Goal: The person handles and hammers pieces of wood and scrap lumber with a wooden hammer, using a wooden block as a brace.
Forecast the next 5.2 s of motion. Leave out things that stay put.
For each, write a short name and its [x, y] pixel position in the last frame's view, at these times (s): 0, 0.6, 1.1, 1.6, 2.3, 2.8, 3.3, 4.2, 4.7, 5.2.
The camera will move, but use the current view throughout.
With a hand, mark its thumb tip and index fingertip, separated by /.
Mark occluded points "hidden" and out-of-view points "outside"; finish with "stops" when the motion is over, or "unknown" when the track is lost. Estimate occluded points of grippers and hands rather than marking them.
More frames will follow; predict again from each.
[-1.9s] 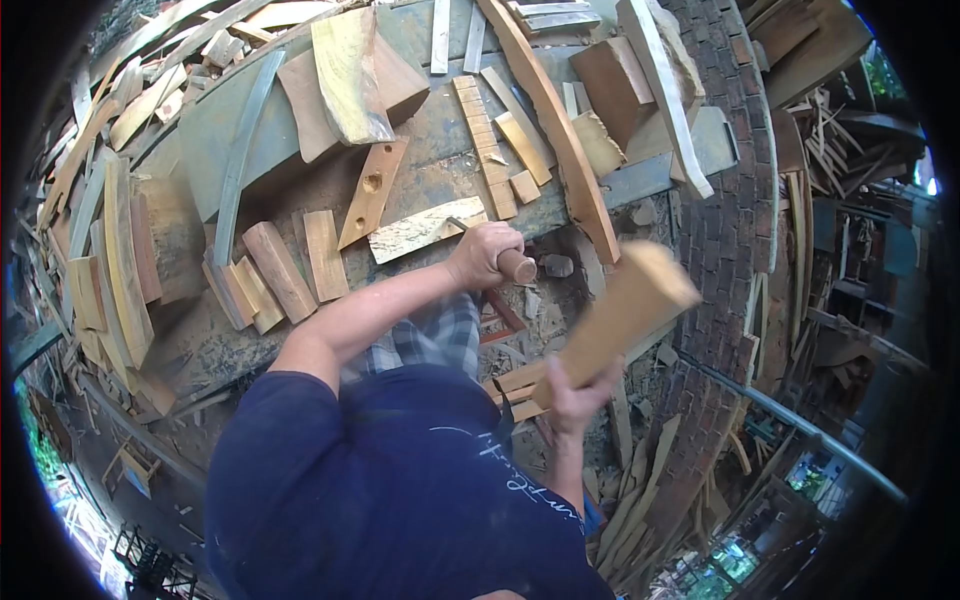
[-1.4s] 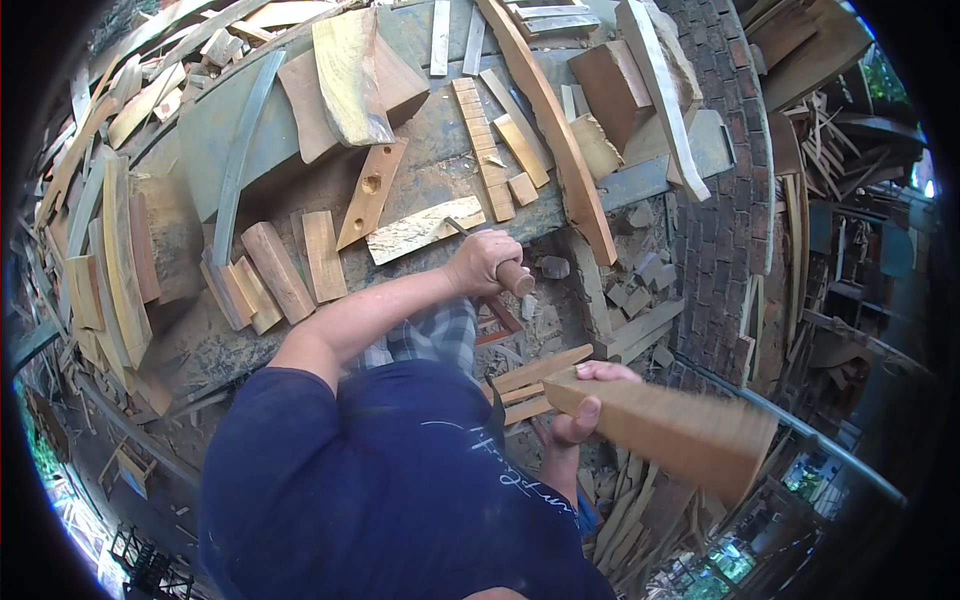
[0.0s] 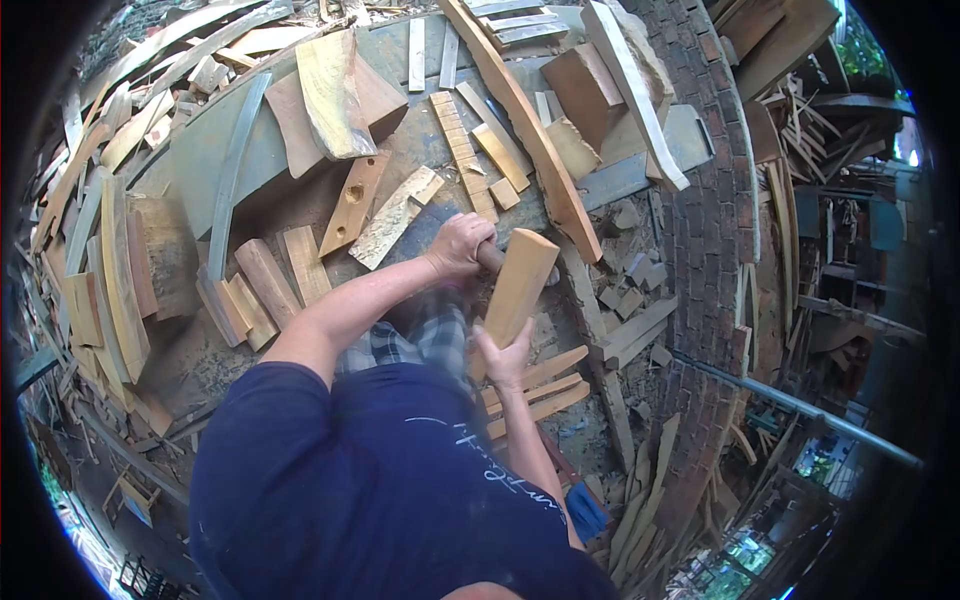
wooden-handled chisel: [480, 249] [473, 237] [436, 201] [381, 193] [465, 279] [467, 273] [472, 262] [466, 247] [448, 234] [437, 240]
tapered wooden block mallet: [513, 297] [572, 295] [496, 288] [467, 270] [573, 309] [579, 309] [517, 306] [536, 276] [635, 275] [647, 329]
left hand: [489, 255]/[489, 241] [478, 246]/[482, 232] [470, 200]/[450, 196] [422, 188]/[408, 193] [483, 282]/[473, 273] [478, 280]/[476, 265] [486, 269]/[482, 257] [471, 243]/[466, 234] [455, 237]/[454, 228] [447, 243]/[444, 233]
right hand: [490, 326]/[519, 310] [527, 323]/[551, 312] [471, 319]/[498, 305] [448, 304]/[473, 293] [537, 338]/[561, 322] [538, 343]/[566, 318] [487, 348]/[523, 328] [500, 325]/[531, 303] [533, 305]/[558, 289] [529, 316]/[552, 285]

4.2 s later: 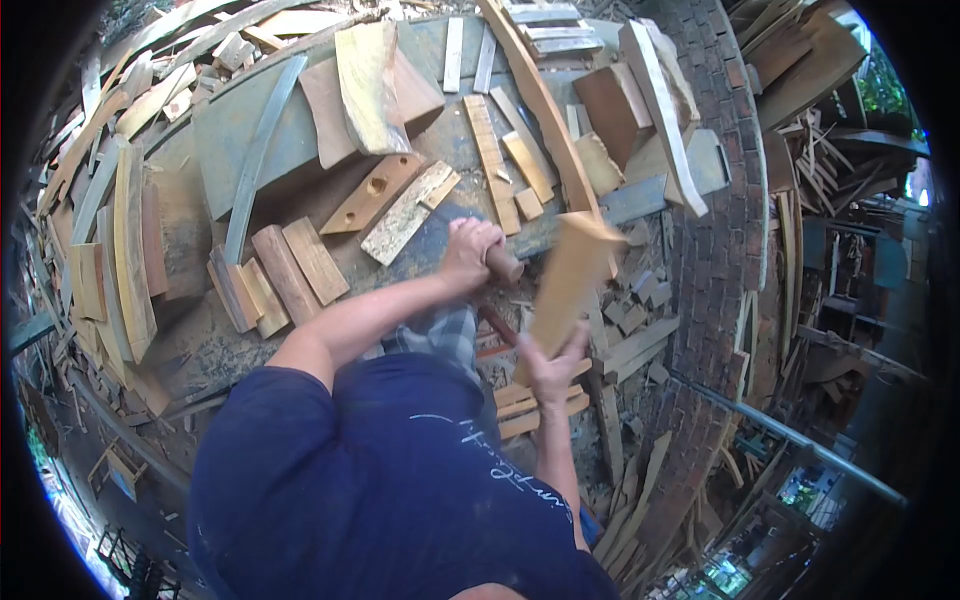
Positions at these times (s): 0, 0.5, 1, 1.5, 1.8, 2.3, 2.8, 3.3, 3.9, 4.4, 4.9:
wooden-handled chisel: [494, 256] [478, 241] [468, 247] [455, 255] [453, 238] [456, 239] [457, 242] [477, 252] [442, 238] [321, 212] [415, 187]
tapered wooden block mallet: [564, 292] [662, 303] [669, 356] [585, 278] [588, 333] [497, 266] [508, 271] [555, 280] [470, 255] [470, 252] [509, 274]
small pale notched wood piece: [411, 211] [411, 211] [411, 211] [411, 211] [411, 211] [411, 211] [411, 211] [411, 211] [411, 211] [411, 211] [428, 243]
left hand: [499, 252]/[496, 243] [484, 245]/[485, 236] [477, 250]/[476, 241] [464, 254]/[463, 246] [471, 240]/[462, 232] [468, 242]/[464, 232] [465, 246]/[470, 238] [484, 257]/[485, 246] [463, 240]/[450, 234] [342, 195]/[329, 198] [456, 186]/[440, 185]
right hand: [525, 337]/[556, 318] [564, 323]/[587, 309] [562, 334]/[585, 305] [548, 319]/[576, 303] [510, 329]/[537, 303] [472, 311]/[506, 286] [476, 317]/[508, 295] [512, 323]/[544, 307] [464, 298]/[491, 277] [465, 297]/[490, 277] [485, 315]/[511, 299]

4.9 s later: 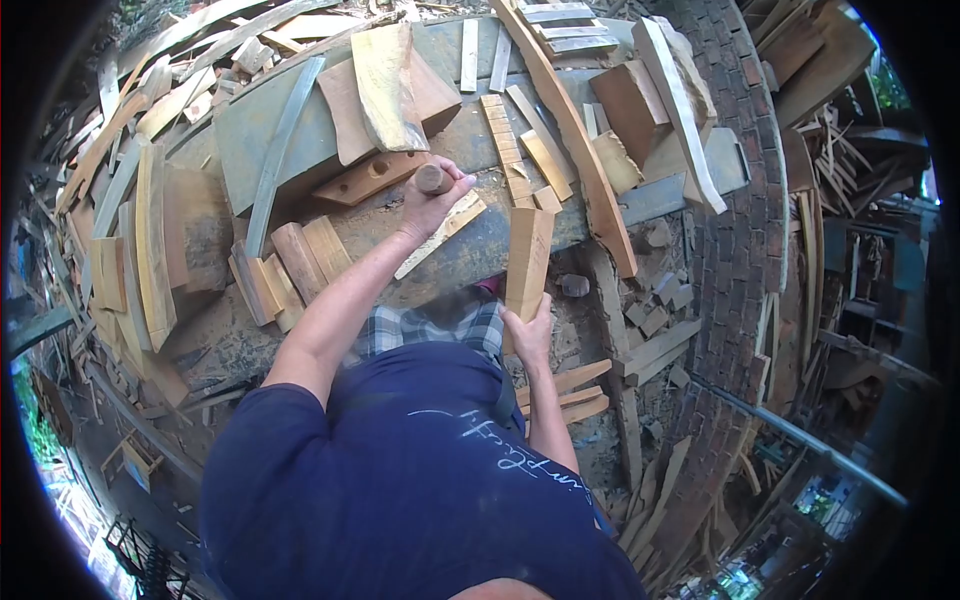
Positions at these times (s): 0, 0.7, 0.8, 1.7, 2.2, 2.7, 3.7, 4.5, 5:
wooden-handled chisel: [432, 183] [502, 234] [509, 231] [510, 242] [511, 233] [510, 224] [521, 252] [490, 267] [427, 207]
tapered wooden block mallet: [526, 270] [538, 278] [588, 278] [664, 350] [614, 313] [700, 377] [610, 297] [584, 300] [613, 321]
left hand: [472, 181]/[457, 181] [521, 239]/[514, 230] [521, 236]/[517, 227] [525, 243]/[518, 235] [517, 239]/[518, 229] [516, 230]/[517, 219] [533, 252]/[530, 242] [507, 260]/[496, 249] [455, 212]/[440, 209]
right hand: [503, 311]/[528, 295] [511, 325]/[542, 307] [524, 329]/[557, 311] [548, 337]/[586, 322] [539, 327]/[566, 315] [595, 337]/[620, 317] [553, 334]/[594, 318] [544, 340]/[572, 326] [584, 351]/[604, 342]

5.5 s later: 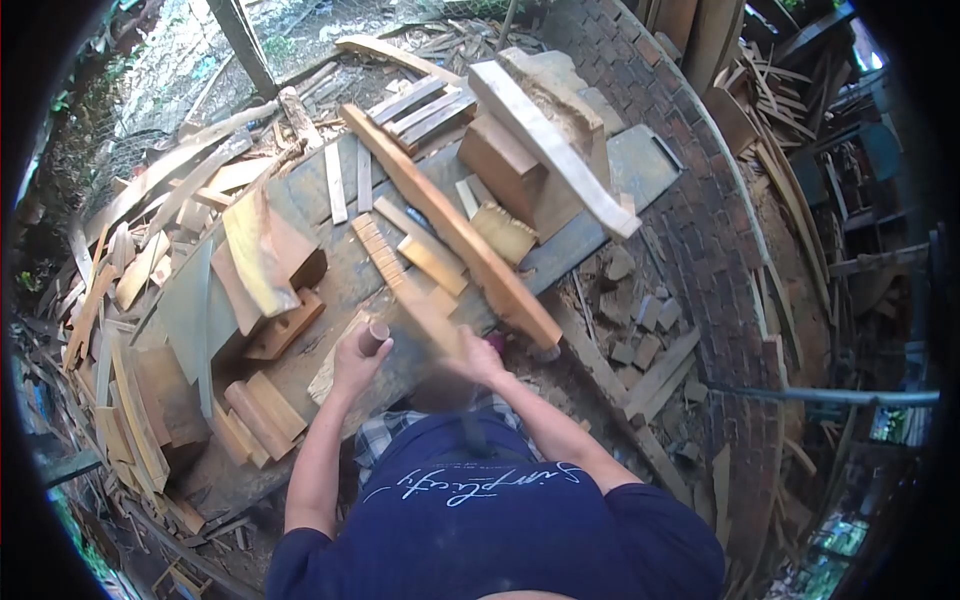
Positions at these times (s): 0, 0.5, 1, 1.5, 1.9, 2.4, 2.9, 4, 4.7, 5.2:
wooden-handled chisel: [372, 337] [443, 312] [435, 322] [408, 347] [396, 358] [398, 333] [438, 252] [475, 211] [482, 210] [472, 229]
tapered wooden block mallet: [435, 325] [431, 318] [431, 318] [431, 318] [421, 311] [417, 321] [453, 257] stops
whitish curved plank: [550, 148] [550, 148] [523, 160] [478, 212] [488, 208] stops
large rough-notched timber block: [522, 165] [522, 165] [522, 165] [522, 165] [522, 165] [522, 165] [522, 165] [528, 151] [566, 177] [581, 174]
left hand: [389, 343]/[377, 336] [462, 313]/[439, 307] [455, 319]/[437, 318] [428, 344]/[414, 342] [417, 355]/[405, 356] [418, 324]/[408, 328] [447, 238]/[448, 243] [491, 211]/[456, 217] [496, 211]/[458, 216] [499, 225]/[473, 228]
right hand: [447, 365]/[461, 334] [577, 194]/[597, 151] [554, 227]/[560, 177] [497, 262]/[504, 219] [443, 328]/[445, 295] [438, 330]/[439, 304] [546, 221]/[554, 196] [501, 101]/[497, 95] [536, 149]/[535, 148] [548, 214]/[548, 193]

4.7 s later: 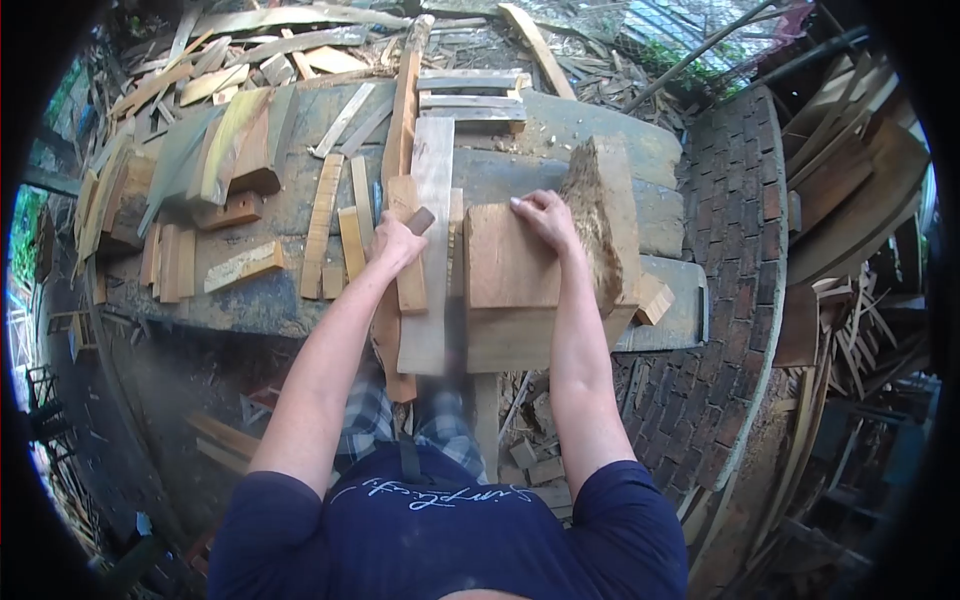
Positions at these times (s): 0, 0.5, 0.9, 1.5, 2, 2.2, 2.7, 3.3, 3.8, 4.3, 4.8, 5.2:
wooden-handled chisel: [411, 229] [379, 241] [454, 282] [645, 365] [643, 304] [642, 298] [631, 295] [646, 283] [652, 260] [644, 260] [565, 233] [350, 254]
tapered wooden block mallet: [408, 262] [408, 262] [507, 275] [604, 401] [695, 433] [698, 490] [625, 346] [752, 531] [719, 414] [635, 309] [592, 367] [487, 383]
left hand: [420, 239]/[387, 220] [402, 254]/[389, 241] [471, 308]/[475, 269] [654, 376]/[658, 361] [652, 317]/[655, 305] [652, 311]/[653, 298] [640, 305]/[641, 294] [655, 288]/[656, 279] [662, 267]/[661, 256] [657, 269]/[656, 257] [596, 242]/[576, 238] [366, 270]/[354, 264]
right hand: [512, 203]/[523, 203] [441, 279]/[466, 257] [424, 323]/[464, 296] [586, 411]/[613, 404] [676, 454]/[709, 443] [676, 444]/[721, 436] [607, 394]/[642, 380] [732, 463]/[757, 445] [685, 373]/[717, 362] [631, 351]/[664, 342] [565, 406]/[589, 389] [479, 446]/[480, 413]

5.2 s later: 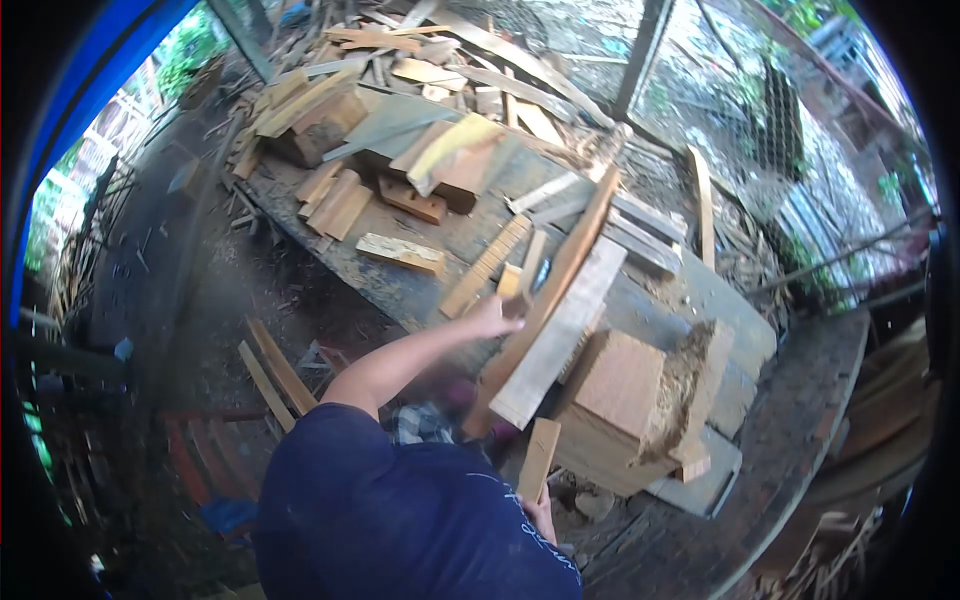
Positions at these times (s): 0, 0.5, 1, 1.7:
wooden-handled chisel: [514, 307] [465, 376] [428, 331] [497, 316]
tapered wooden block mallet: [537, 460] [535, 457] [491, 438] [521, 493]
left hand: [521, 327]/[511, 316] [472, 385]/[465, 392] [432, 342]/[441, 347] [511, 341]/[501, 333]
right hand: [520, 499]/[530, 477] [527, 494]/[516, 489] [476, 460]/[485, 444] [492, 520]/[519, 517]

